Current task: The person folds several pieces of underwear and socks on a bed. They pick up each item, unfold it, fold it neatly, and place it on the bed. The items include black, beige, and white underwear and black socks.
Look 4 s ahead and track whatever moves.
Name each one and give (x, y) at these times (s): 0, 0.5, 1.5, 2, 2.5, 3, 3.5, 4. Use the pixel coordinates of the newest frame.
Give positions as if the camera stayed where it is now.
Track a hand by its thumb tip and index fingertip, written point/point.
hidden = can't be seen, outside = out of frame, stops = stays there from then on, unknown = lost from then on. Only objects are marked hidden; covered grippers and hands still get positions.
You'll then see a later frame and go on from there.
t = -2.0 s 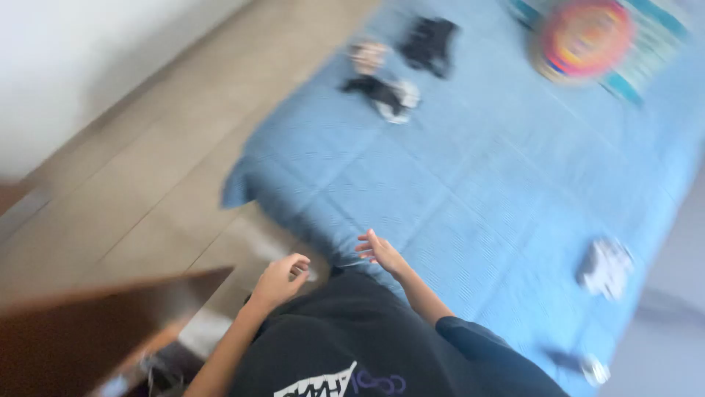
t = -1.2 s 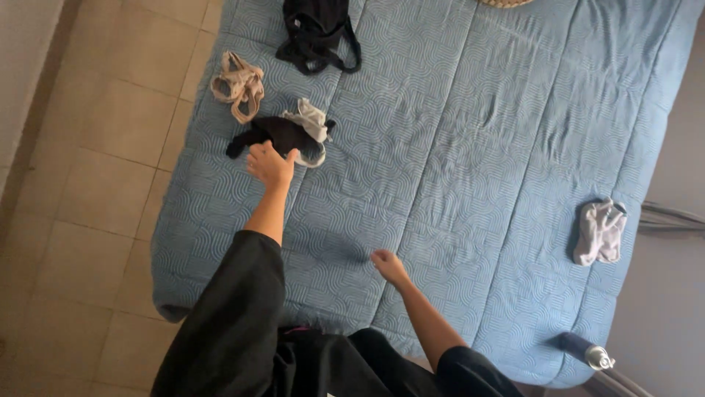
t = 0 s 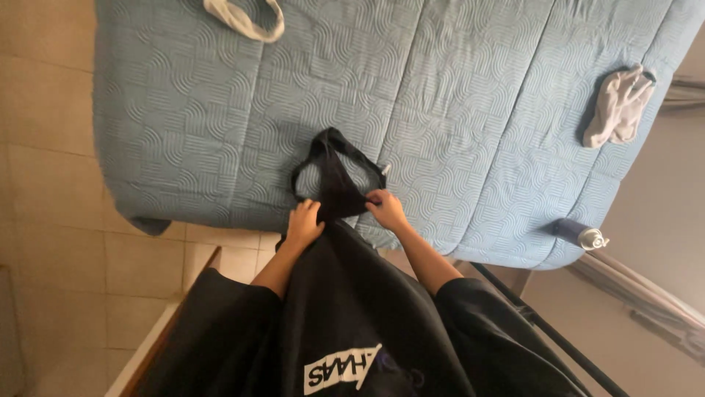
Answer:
black underwear: (337, 187) (339, 198) (398, 269) (434, 255) (482, 325) outside (459, 292) (452, 229)
left hand: (323, 223)/(320, 205) (313, 207)/(302, 197) (314, 199)/(311, 183) (312, 197)/(313, 191) (302, 279)/(301, 284) outside (288, 217)/(299, 230) (315, 235)/(308, 250)
right hand: (365, 204)/(365, 196) (375, 192)/(380, 190) (430, 183)/(419, 180) (474, 180)/(475, 170) (523, 175)/(519, 176) (538, 285)/(547, 288) (495, 207)/(518, 219) (491, 214)/(522, 209)

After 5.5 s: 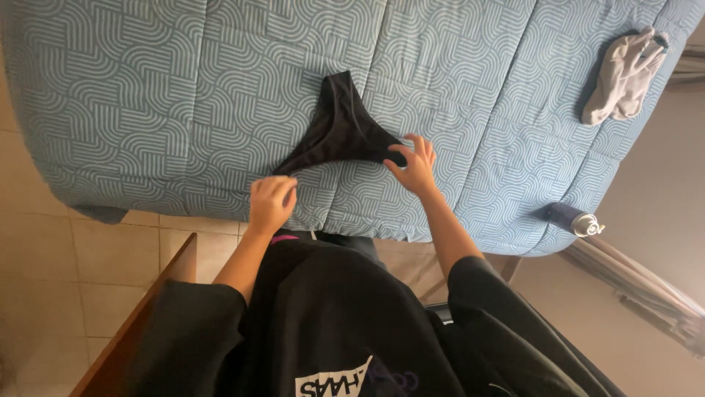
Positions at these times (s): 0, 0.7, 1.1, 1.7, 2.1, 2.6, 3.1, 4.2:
left hand: (293, 190)/(297, 182) (302, 173)/(296, 168) (292, 169)/(286, 169) (307, 165)/(300, 158) (299, 160)/(284, 153) (340, 162)/(340, 136) (301, 163)/(291, 165) (317, 174)/(327, 167)
right hand: (385, 163)/(391, 149) (392, 155)/(394, 150) (398, 146)/(400, 142) (342, 87)/(350, 88) (347, 87)/(354, 62) (347, 131)/(344, 122) (343, 137)/(350, 107) (342, 163)/(336, 140)

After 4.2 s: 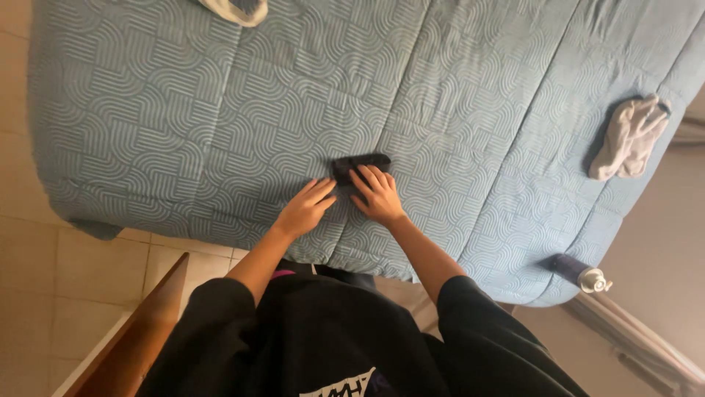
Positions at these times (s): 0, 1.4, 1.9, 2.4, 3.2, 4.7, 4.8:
black underwear: (361, 167) (311, 146) (329, 155) stops
grayish-white underwear: (236, 10) outside (196, 24) (286, 82) (335, 215) (520, 385) (503, 340)
left hand: (326, 203)/(336, 197) outside outside (134, 113)/(108, 160) (391, 259)/(375, 257) outside outside
right hand: (351, 194)/(348, 171) (302, 151)/(311, 129) (205, 17)/outside (393, 34)/(369, 41) (353, 239)/(347, 196) outside outside/(698, 330)

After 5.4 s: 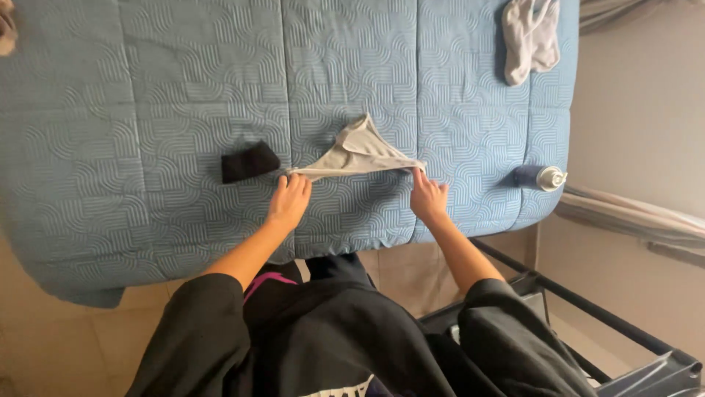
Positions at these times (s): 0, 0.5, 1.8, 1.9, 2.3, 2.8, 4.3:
grayish-white underwear: (358, 152) (370, 164) (366, 148) (364, 149) (365, 149) (371, 150) (371, 147)
left hand: (306, 190)/(308, 181) (312, 204)/(316, 198) (295, 158)/(289, 153) (294, 160)/(289, 153) (309, 172)/(313, 161) (361, 192)/(371, 163) (361, 200)/(373, 168)
right hand: (415, 192)/(415, 166) (417, 169)/(423, 164) (427, 157)/(427, 143) (420, 160)/(420, 146) (411, 156)/(411, 140) (375, 121)/(363, 114) (389, 97)/(394, 103)

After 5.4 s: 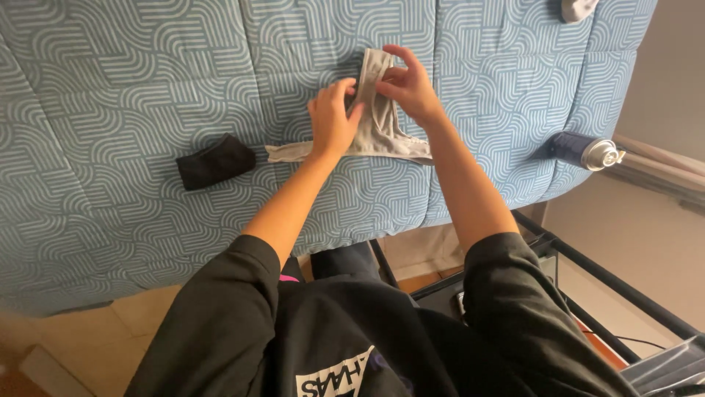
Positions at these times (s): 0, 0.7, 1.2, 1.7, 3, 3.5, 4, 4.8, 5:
grayish-white underwear: (374, 121) (377, 119) (355, 141) (357, 136) (372, 127) (326, 92) (167, 85) (138, 90) (147, 90)
left hand: (361, 107)/(354, 82) (367, 116)/(366, 117) (326, 167)/(332, 163) (332, 126)/(321, 144) (323, 211)/(332, 192) (279, 227)/(282, 218) (223, 234)/(224, 225) outside outside
right hand: (377, 86)/(382, 51) (379, 62)/(382, 44) (372, 142)/(378, 129) (369, 136)/(380, 138) (368, 149)/(361, 130) (315, 84)/(317, 79) (149, 79)/(145, 71) (138, 98)/(93, 55) (9, 56)/outside

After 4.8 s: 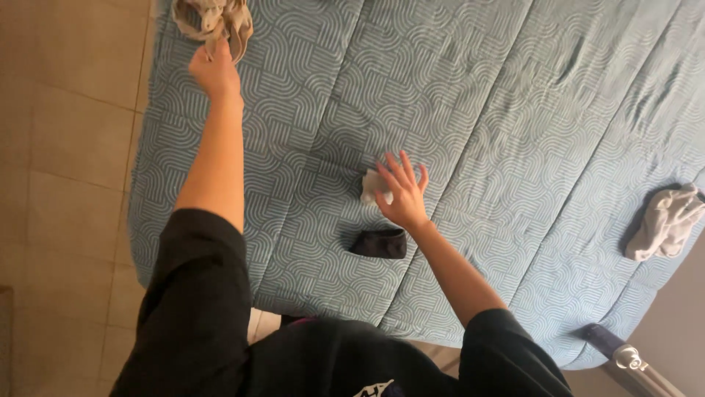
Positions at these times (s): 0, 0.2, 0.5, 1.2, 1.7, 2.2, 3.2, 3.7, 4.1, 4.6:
beige underwear: (215, 22) (254, 34) (488, 371) outside outside outside outside outside outside outside
left hand: (220, 41)/(215, 63) (284, 61)/(292, 78) outside outside/(489, 390) outside/(511, 382) (467, 352)/(468, 344) (414, 311)/(398, 289) outside outside outside
right hand: (376, 193)/(378, 165) (392, 178)/(397, 156) (456, 243)/(517, 201) outside outside outside outside outside outside outside

